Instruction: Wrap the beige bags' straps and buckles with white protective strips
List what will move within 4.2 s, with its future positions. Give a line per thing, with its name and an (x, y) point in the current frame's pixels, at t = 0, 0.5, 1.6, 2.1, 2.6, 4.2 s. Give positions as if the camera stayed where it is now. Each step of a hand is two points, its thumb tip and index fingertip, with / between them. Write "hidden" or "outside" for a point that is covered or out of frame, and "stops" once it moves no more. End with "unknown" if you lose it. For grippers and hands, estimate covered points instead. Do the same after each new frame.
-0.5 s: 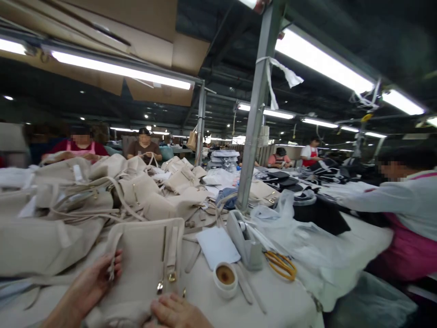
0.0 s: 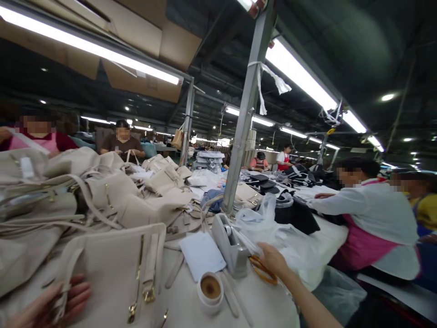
white protective strip: (249, 243) (228, 229) (72, 300) (72, 299) (71, 298) (64, 314)
right hand: (262, 253)/(255, 246) (230, 241)/(228, 242) (64, 288)/(67, 291) unknown

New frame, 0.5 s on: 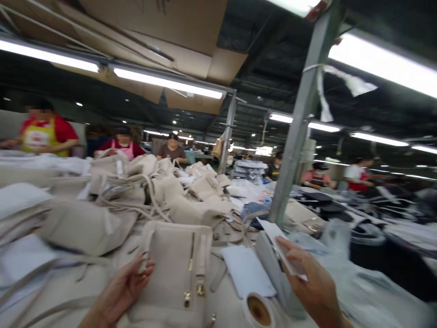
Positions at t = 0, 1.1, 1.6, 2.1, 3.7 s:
white protective strip: (281, 246) (150, 267) (150, 266) (150, 265) (145, 276)
right hand: (284, 261)/(281, 262) (147, 255)/(146, 259) unknown

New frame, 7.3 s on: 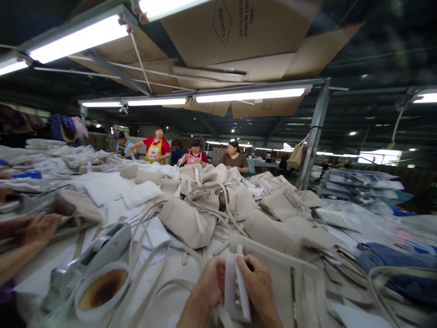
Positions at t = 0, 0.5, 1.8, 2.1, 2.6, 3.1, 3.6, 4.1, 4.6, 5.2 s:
white protective strip: (236, 286) (235, 287) (235, 273) (236, 276) (234, 279) (238, 281) (238, 281) (235, 284) (242, 288) (241, 288)
left hand: (229, 262)/(238, 267) (240, 266)/(241, 270) (242, 262)/(244, 270) (244, 260)/(242, 267) (242, 265)/(245, 269) (242, 267)/(243, 270) (242, 268)/(243, 270) (248, 269)/(243, 272) (249, 262)/(246, 273) (243, 259)/(243, 272)
right hand: (237, 256)/(240, 269) (238, 259)/(241, 273) (237, 255)/(239, 269) (239, 253)/(241, 270) (239, 252)/(241, 266) outside outside unknown

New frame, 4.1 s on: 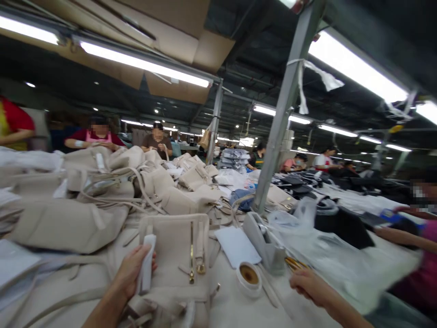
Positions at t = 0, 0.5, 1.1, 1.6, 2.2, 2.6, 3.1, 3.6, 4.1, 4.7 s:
white protective strip: (146, 263) (152, 262) (151, 263) (154, 264) (155, 263) (157, 259) (158, 256) (155, 261) (151, 266) (149, 265)
left hand: (160, 243)/(155, 248) (159, 238)/(158, 248) (153, 237)/(155, 248) (156, 236)/(162, 241) (157, 236)/(150, 239) (163, 246)/(157, 236) (166, 246)/(149, 237) (155, 263)/(159, 256) (153, 269)/(159, 267) (159, 261)/(159, 266)
right hand: (290, 283)/(304, 291) (154, 243)/(159, 246) (163, 246)/(165, 249) (157, 247)/(159, 238) (156, 249)/(151, 240) (166, 223)/(154, 245) (164, 229)/(152, 238) (157, 257)/(152, 247) (147, 269)/(150, 246) (152, 275)/(149, 252)

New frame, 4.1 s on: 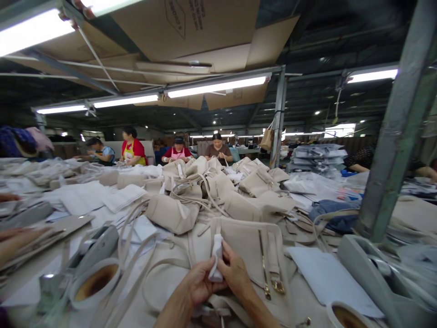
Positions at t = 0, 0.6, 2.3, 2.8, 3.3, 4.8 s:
left hand: (218, 260)/(222, 260) (222, 254)/(223, 259) (222, 270)/(219, 267) (221, 268)/(221, 267) (226, 266)/(222, 275) (216, 258)/(217, 268)
right hand: (213, 257)/(214, 239) (217, 264)/(214, 244) (350, 238)/(343, 245) (377, 251)/(381, 259) (363, 325)/outside (218, 270)/(221, 270)

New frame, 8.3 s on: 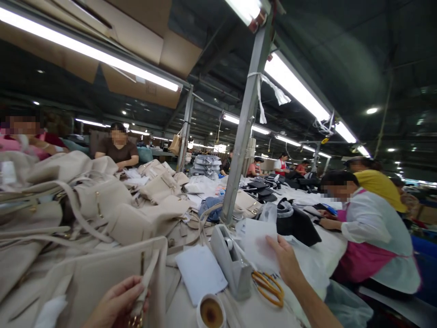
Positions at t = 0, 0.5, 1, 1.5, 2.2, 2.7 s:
white protective strip: (260, 242) (146, 313) (142, 312) (145, 313) (154, 310) (150, 319)
right hand: (264, 237)/(264, 240) (153, 296)/(151, 295) (142, 293)/(143, 289) (146, 294)/(146, 286) (166, 293)/(156, 300) (150, 301)/(158, 301)

